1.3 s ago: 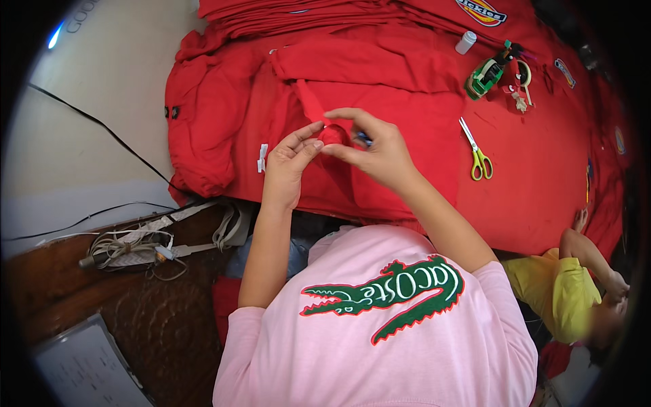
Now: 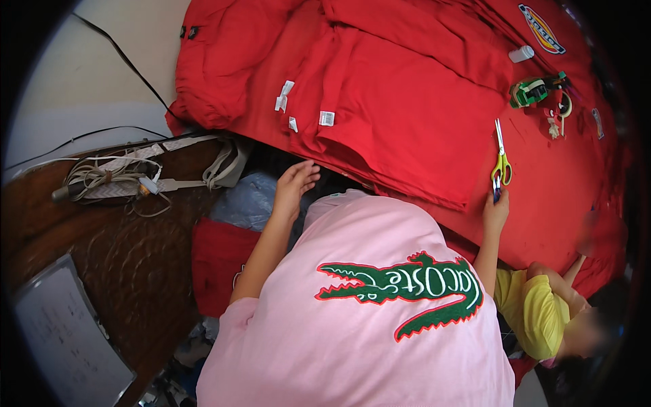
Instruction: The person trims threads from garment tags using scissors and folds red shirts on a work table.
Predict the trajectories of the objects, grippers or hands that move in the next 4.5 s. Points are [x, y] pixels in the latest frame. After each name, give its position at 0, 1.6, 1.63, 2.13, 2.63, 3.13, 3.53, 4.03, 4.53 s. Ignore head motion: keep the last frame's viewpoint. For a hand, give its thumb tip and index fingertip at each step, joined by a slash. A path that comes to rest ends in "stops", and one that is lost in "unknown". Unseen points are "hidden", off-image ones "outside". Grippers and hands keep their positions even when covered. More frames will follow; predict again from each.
yellow-handled scissors: [501, 156] [504, 168] [508, 167] [451, 147] [436, 138] [436, 134] [432, 137] [430, 130] [425, 123]
blue thread snips: [496, 189] [487, 174] [488, 173] [497, 186] stops
red shirt: [407, 122] [417, 82] [417, 83] [424, 68] [423, 69] [425, 66] [419, 66] stops
left hand: [308, 166]/[312, 163] [388, 103]/[386, 96] [396, 112]/[395, 103] [418, 116]/[413, 79] [416, 123]/[404, 75] [416, 120]/[409, 74] [403, 110]/[387, 68] stops
right hand: [491, 191]/[498, 190] [496, 185]/[489, 182] [495, 184]/[487, 181] [452, 177]/[464, 163] [435, 168]/[449, 158] [432, 165]/[448, 158] [429, 166]/[441, 160] [430, 158]/[444, 159] [426, 153]/[441, 152]

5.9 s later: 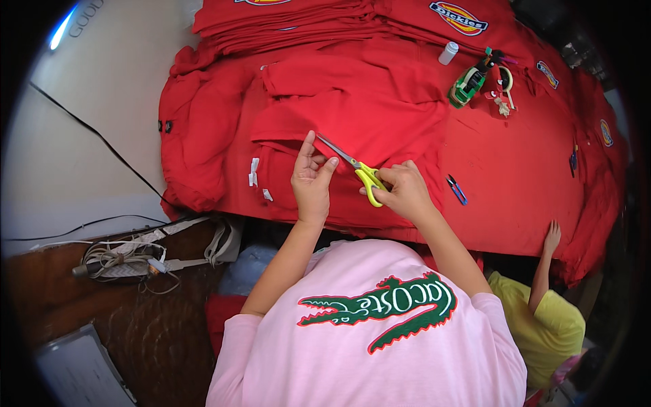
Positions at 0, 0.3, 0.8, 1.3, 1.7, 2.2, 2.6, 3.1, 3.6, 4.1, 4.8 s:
yellow-handled scissors: [359, 167] [379, 154] [437, 167] [472, 165] [494, 148] [456, 197] [464, 200] [473, 212] [460, 207] [482, 209] [495, 210]
red shirt: [356, 112] [354, 114] [357, 121] [352, 132] [358, 80] stops
red shirt: [279, 178] [279, 178] [279, 178] [279, 178] [279, 178] [349, 165] [352, 161] [356, 164] [358, 162] [358, 162] [353, 168]
left hand: [336, 160]/[311, 132] [332, 163]/[315, 140] [259, 151]/[260, 140] [226, 124]/[239, 113] [287, 141]/[291, 132] [265, 219]/[265, 215] [271, 212]/[267, 211] [261, 217]/[257, 210] [281, 218]/[277, 213] [297, 216]/[267, 193] [297, 216]/[228, 188]
right hand: [366, 192]/[382, 187] [369, 181]/[385, 177] [426, 179]/[430, 178] [459, 183]/[458, 183] [472, 160]/[477, 157] [446, 209]/[452, 202] [448, 210]/[455, 209] [454, 218]/[461, 220] [445, 218]/[451, 214] [460, 214]/[467, 212] [470, 216]/[478, 210]

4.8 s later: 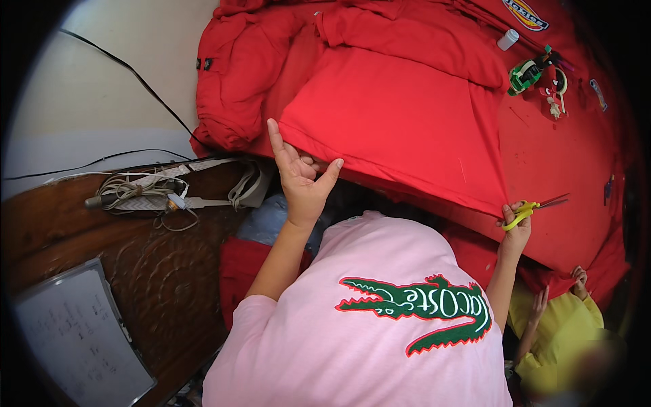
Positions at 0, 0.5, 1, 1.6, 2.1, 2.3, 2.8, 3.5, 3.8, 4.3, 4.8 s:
yellow-handled scissors: [532, 208] [535, 208] [540, 210] [538, 208] [542, 210] [543, 211] [538, 210] [529, 161] [596, 139] [489, 190] [494, 192]
red shirt: [402, 127] [404, 121] [398, 123] [401, 122] [395, 124] [394, 124] [402, 123] [400, 122] [431, 43] [414, 51] [414, 51]
left hand: [339, 162]/[269, 122] [325, 148]/[283, 116] [327, 149]/[263, 115] [336, 156]/[274, 112] [314, 146]/[277, 113] [315, 144]/[277, 112] [311, 143]/[278, 113] [294, 112]/[289, 102] [320, 35]/[314, 24] [295, 162]/[296, 157] [291, 148]/[289, 147]
right hand: [507, 207]/[516, 203] [509, 207]/[518, 204] [513, 207]/[522, 204] [514, 207]/[522, 203] [515, 207]/[524, 204] [514, 208]/[523, 205] [511, 207]/[519, 207] [508, 175]/[510, 170] [562, 116]/[567, 118] [471, 195]/[480, 191] [476, 201]/[482, 199]

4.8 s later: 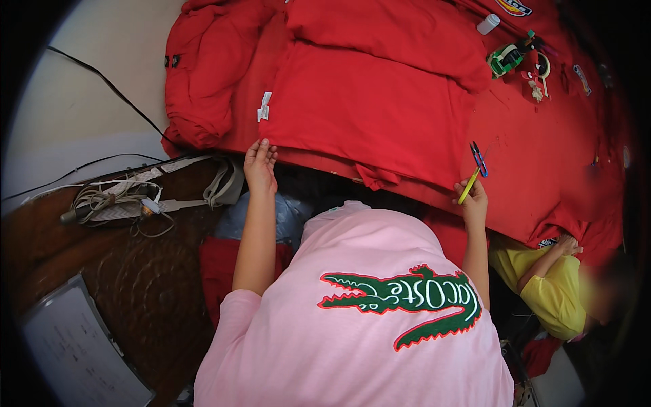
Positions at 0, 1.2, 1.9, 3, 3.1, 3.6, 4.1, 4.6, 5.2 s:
yellow-handled scissors: [475, 175] [469, 171] [429, 135] [361, 116] [356, 123] [343, 119] [343, 117] [339, 115] [336, 113]
red shirt: [368, 112] [364, 118] [365, 109] [369, 99] [370, 100] [369, 97] stops
left hand: [262, 141]/[260, 140] [256, 141]/[256, 137] [299, 136]/[283, 125] [301, 110]/[284, 91] [302, 111]/[280, 89] [312, 117]/[271, 85] [312, 117]/[270, 84] [315, 114]/[273, 81] [309, 108]/[265, 79]
right hand: [457, 185]/[462, 182] [452, 178]/[460, 176] [435, 161]/[438, 149] [380, 144]/[380, 126] [376, 147]/[378, 129] [363, 146]/[369, 124] [363, 140]/[365, 123] [361, 139]/[365, 121] [358, 137]/[363, 121]

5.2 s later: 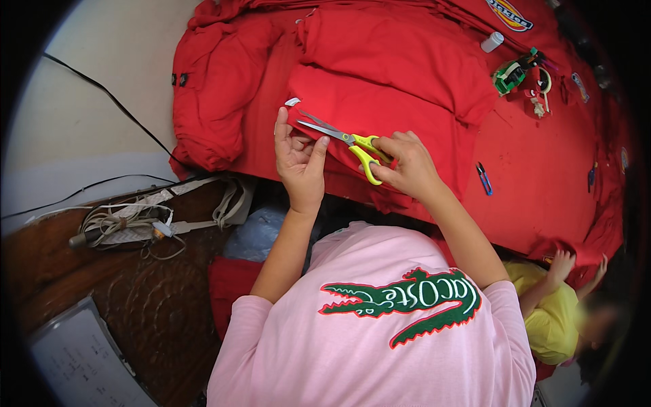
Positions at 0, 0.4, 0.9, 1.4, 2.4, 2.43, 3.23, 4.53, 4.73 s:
yellow-handled scissors: [352, 141] [358, 141] [353, 142] [364, 146] [363, 144] [363, 143] [394, 154] [371, 145] [373, 148]
red shirt: [381, 120] [382, 122] [382, 120] [383, 121] [382, 120] [383, 120] [398, 124] stops
left hand: [327, 138]/[282, 107] [331, 141]/[283, 108] [337, 147]/[287, 111] [321, 138]/[300, 116] [331, 138]/[281, 111] [334, 140]/[286, 110] [352, 139]/[302, 103] [353, 144]/[293, 107] [355, 146]/[294, 107]
right hand: [373, 166]/[378, 150] [376, 166]/[383, 153] [371, 165]/[378, 151] [379, 172]/[388, 156] [377, 170]/[387, 154] [378, 170]/[387, 154] [412, 179]/[417, 163] [387, 173]/[393, 155] [389, 176]/[394, 162]

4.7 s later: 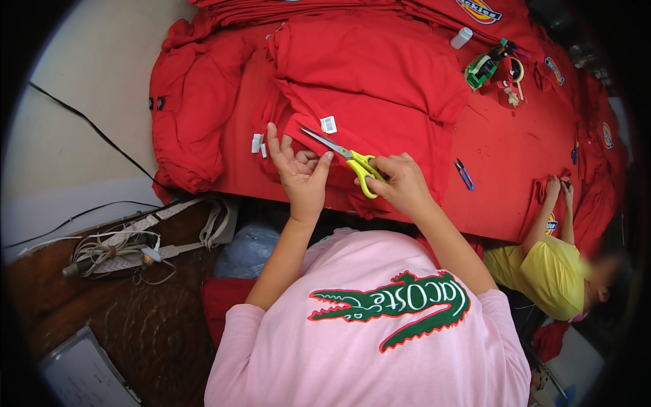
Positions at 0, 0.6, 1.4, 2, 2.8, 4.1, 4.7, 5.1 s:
yellow-handled scissors: [350, 157] [348, 151] [350, 153] [345, 151] [342, 148] [452, 178] [388, 166] [381, 164]
red shirt: [371, 129] [372, 128] [372, 128] [372, 127] [371, 127] [354, 144] [363, 133] [367, 131]
left hand: [331, 157]/[269, 124] [337, 160]/[274, 123] [335, 160]/[271, 125] [331, 154]/[267, 126] [331, 158]/[268, 127] [295, 170]/[288, 160] [345, 156]/[333, 137] [354, 159]/[338, 129]
right hand: [368, 183]/[372, 168] [365, 180]/[373, 164] [367, 177]/[376, 166] [366, 176]/[373, 159] [362, 171]/[369, 160] [444, 194]/[446, 196] [402, 191]/[407, 175] [400, 185]/[402, 169]

